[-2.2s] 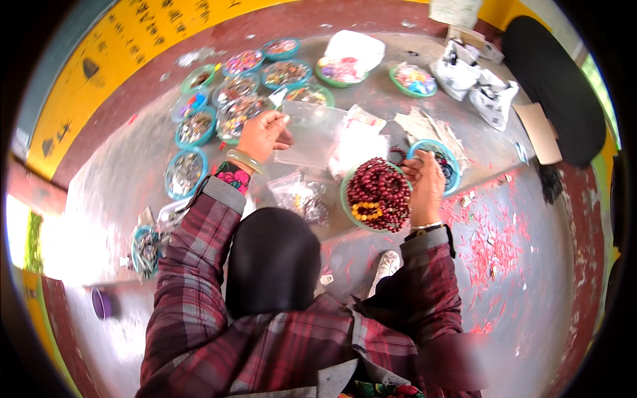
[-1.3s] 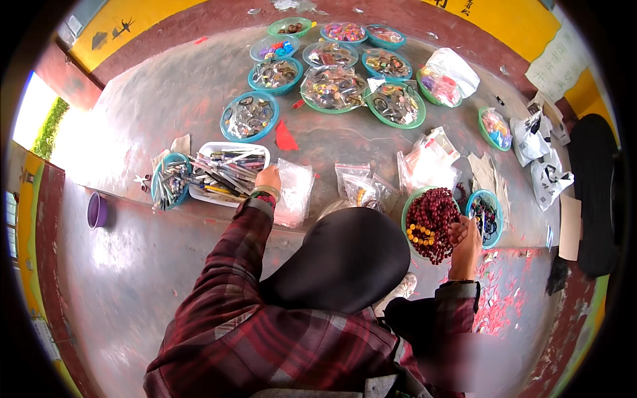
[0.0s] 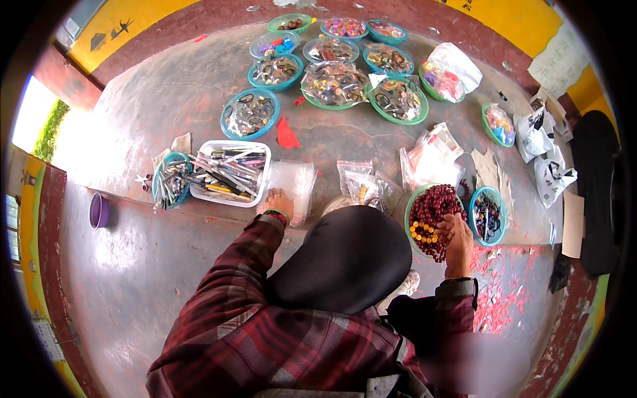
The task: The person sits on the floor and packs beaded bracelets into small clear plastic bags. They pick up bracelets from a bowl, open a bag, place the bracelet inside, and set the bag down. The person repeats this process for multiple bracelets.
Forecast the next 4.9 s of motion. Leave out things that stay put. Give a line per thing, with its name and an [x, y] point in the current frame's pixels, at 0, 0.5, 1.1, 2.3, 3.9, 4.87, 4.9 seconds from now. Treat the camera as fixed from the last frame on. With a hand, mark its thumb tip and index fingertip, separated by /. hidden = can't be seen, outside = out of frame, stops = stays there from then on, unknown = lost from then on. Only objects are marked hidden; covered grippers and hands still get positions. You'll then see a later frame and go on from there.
clear plastic zip bag: [292, 189] [288, 186] [293, 171] [293, 171] hidden hidden hidden
clear plastic zip bag: [362, 188] [362, 188] [355, 185] [355, 178] [467, 195] [458, 219] [458, 219]
amber bead bracelet: [364, 193] [364, 193] hidden hidden [475, 206] [466, 212] [464, 213]
left hand: [292, 201]/[280, 188] [293, 203]/[282, 187] [349, 191]/[349, 177] [344, 174]/[344, 171] [440, 168]/[436, 170] [432, 190]/[428, 196] [433, 190]/[428, 196]
right hand: [461, 215]/[447, 217] [458, 216]/[444, 219] [453, 215]/[438, 220] [428, 219]/[420, 227] [497, 211]/[491, 204] [483, 201]/[482, 200] [483, 201]/[482, 201]

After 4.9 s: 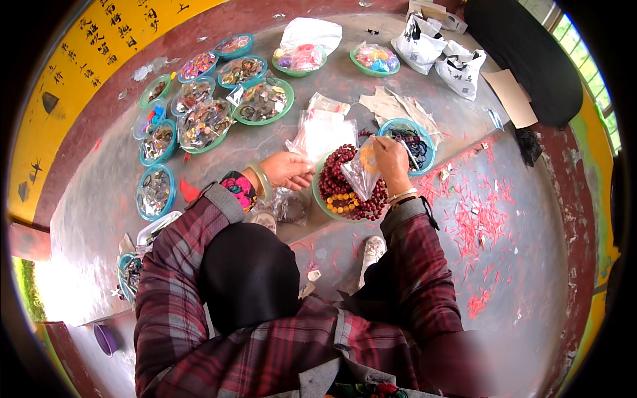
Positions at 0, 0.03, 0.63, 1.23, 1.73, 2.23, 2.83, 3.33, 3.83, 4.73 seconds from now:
clear plastic zip bag: [362, 171] [362, 171] [374, 155] [330, 186] [333, 178] [325, 159] [228, 163] [212, 232] [217, 231] [211, 233]
amber bead bracelet: [369, 159] [368, 162] [353, 171] stops
left hand: [308, 166]/[312, 173] [309, 166]/[312, 173] [309, 166]/[312, 173] [321, 174]/[325, 160] [310, 157]/[314, 160] [302, 137]/[312, 145] [202, 164]/[211, 167] [198, 231]/[203, 233] [198, 230]/[199, 233] [241, 227]/[238, 220]
right hand: [375, 140]/[376, 139] [375, 140]/[377, 139] [391, 128]/[392, 128] [342, 154]/[339, 153] [378, 133]/[369, 140] [357, 146]/[348, 140] [379, 143]/[369, 146] [349, 165]/[341, 172] [344, 174]/[338, 182] [334, 186]/[331, 194]

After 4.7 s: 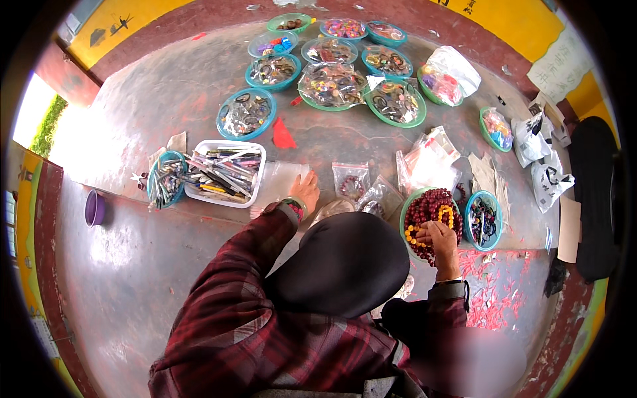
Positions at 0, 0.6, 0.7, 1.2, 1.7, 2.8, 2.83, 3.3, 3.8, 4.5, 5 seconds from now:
clear plastic zip bag: [283, 186] [284, 188] [283, 186] [286, 188] [307, 174] stops
clear plastic zip bag: [379, 198] [379, 198] [379, 198] [379, 198] [379, 198] [381, 207] [381, 207] [379, 196] [461, 196] [448, 219] [436, 218]
dark red bead bracelet: [372, 208] [372, 208] [372, 208] [372, 208] [372, 208] [373, 214] [373, 213] [370, 204] [452, 191] [446, 216] [429, 219]
left hand: [313, 198]/[314, 189] [301, 195]/[291, 175] [301, 193]/[288, 174] [302, 194]/[292, 175] [353, 196]/[349, 192] [359, 212]/[360, 199] [358, 212]/[360, 199] [363, 203]/[362, 199] [430, 181]/[430, 176] [412, 188]/[420, 207] [410, 186]/[421, 213]
right hand: [432, 222]/[423, 226] [429, 223]/[421, 226] [428, 224]/[419, 228] [422, 233]/[414, 235] [427, 228]/[416, 232] [459, 219]/[430, 206] [461, 219]/[432, 205] [469, 221]/[442, 202] [448, 218]/[430, 206] [467, 214]/[459, 211] [453, 216]/[451, 221]

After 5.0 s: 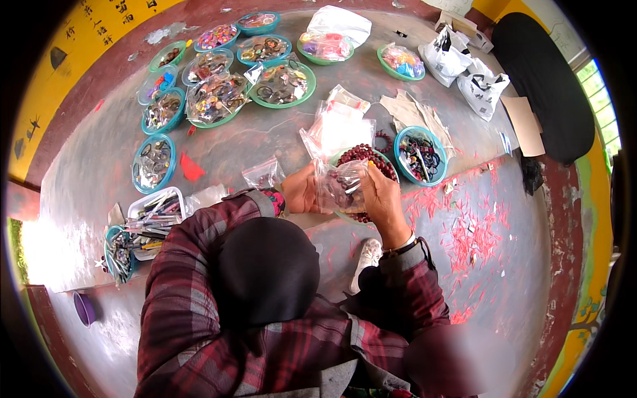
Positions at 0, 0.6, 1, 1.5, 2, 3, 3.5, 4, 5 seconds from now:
clear plastic zip bag: [340, 185] [336, 192] [365, 190] [408, 169] [397, 174] [372, 195] [358, 211] [356, 213] [352, 213]
dark red bead bracelet: [342, 186] [331, 194] [325, 194] [336, 184] [343, 178] hidden hidden hidden hidden
clear plastic zip bag: [264, 176] [264, 176] [264, 176] [264, 176] [264, 176] [264, 176] [273, 177] [277, 177] [363, 152]
dark red bead bracelet: [267, 184] [267, 184] [267, 184] [267, 184] [267, 184] [267, 184] [274, 182] [279, 184] [371, 152]
left hand: [315, 161]/[341, 181] [320, 167]/[337, 184] [321, 178]/[328, 190] [331, 180]/[334, 181] [330, 181]/[333, 182] [259, 188]/[256, 195] [264, 185]/[262, 186] [263, 187]/[260, 189] [331, 171]/[336, 170]
right hand: [362, 173]/[364, 178] [354, 182]/[354, 175] [378, 173]/[378, 168] [461, 168]/[448, 170] [448, 165]/[436, 170] [399, 187]/[388, 182] [377, 204]/[367, 200] [377, 205]/[366, 202] [383, 164]/[377, 162]

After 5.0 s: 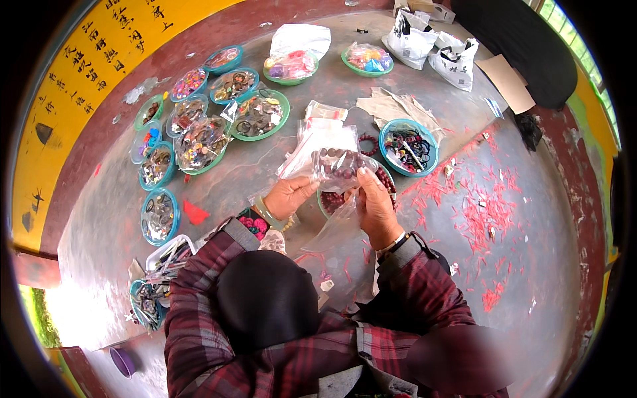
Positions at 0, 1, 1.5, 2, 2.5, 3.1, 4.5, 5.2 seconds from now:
clear plastic zip bag: [336, 227] [340, 210] [392, 193] [422, 187] [431, 177] [419, 185] [404, 192] [387, 200]
clear plastic zip bag: [328, 167] [308, 208] [373, 167] [425, 155] [446, 155] [434, 155] [411, 162] [377, 170]
dark red bead bracelet: [339, 164] [321, 213] [313, 199] [321, 188] hidden hidden hidden hidden
clear plastic zip bag: hidden [275, 209] [275, 209] [275, 209] [275, 209] [275, 209] [275, 209] [265, 193]
pale yellow bead bracelet: hidden hidden hidden [281, 222] [281, 222] [281, 222] [281, 222] [278, 206]
left hand: [315, 189]/[322, 186] [308, 185]/[332, 199] [306, 199]/[312, 196] [320, 186]/[322, 184] [357, 201]/[361, 194] [345, 208]/[351, 206] [255, 201]/[247, 206] [267, 199]/[268, 200]
right hand: [361, 170]/[355, 169] [341, 193]/[341, 190] [421, 154]/[409, 157] [457, 148]/[444, 149] [475, 146]/[462, 144] [456, 141]/[442, 144] [430, 142]/[420, 151] [403, 163]/[396, 156]

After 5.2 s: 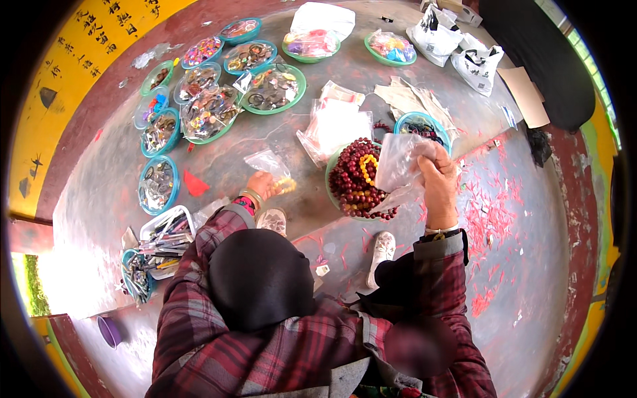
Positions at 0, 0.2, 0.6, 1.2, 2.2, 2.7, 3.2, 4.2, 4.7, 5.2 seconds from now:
clear plastic zip bag: [400, 193] [383, 218] [349, 202] [387, 220] [380, 206] [375, 221] [379, 213] [422, 199] [414, 205] [410, 238]
clear plastic zip bag: [400, 162] [372, 196] [353, 187] [386, 210] [380, 201] [374, 214] [378, 205] [422, 192] [414, 196] [406, 227]
clear plastic zip bag: [271, 170] [282, 156] [352, 115] [364, 172] [348, 176] [339, 182] [353, 175] [422, 167] [407, 172] [378, 223]
pale yellow bead bracelet: [283, 185] [291, 163] [356, 143] [374, 170] [371, 168] [353, 178] [337, 184] [358, 189] [354, 181] hidden
left hand: [271, 177]/[272, 178] [267, 158]/[273, 156] [318, 129]/[333, 119] [315, 139]/[352, 155] [331, 171]/[349, 165] [325, 152]/[352, 170] [325, 159]/[346, 174] [356, 181]/[362, 176] [352, 163]/[357, 153] [386, 178]/[394, 172]
right hand: [422, 158]/[415, 150] [386, 168]/[377, 174] [363, 166]/[354, 156] [386, 171]/[378, 175] [390, 165]/[392, 168] [369, 178]/[371, 174] [389, 167]/[391, 163] [451, 158]/[450, 155] [434, 162]/[432, 160] [407, 191]/[403, 188]

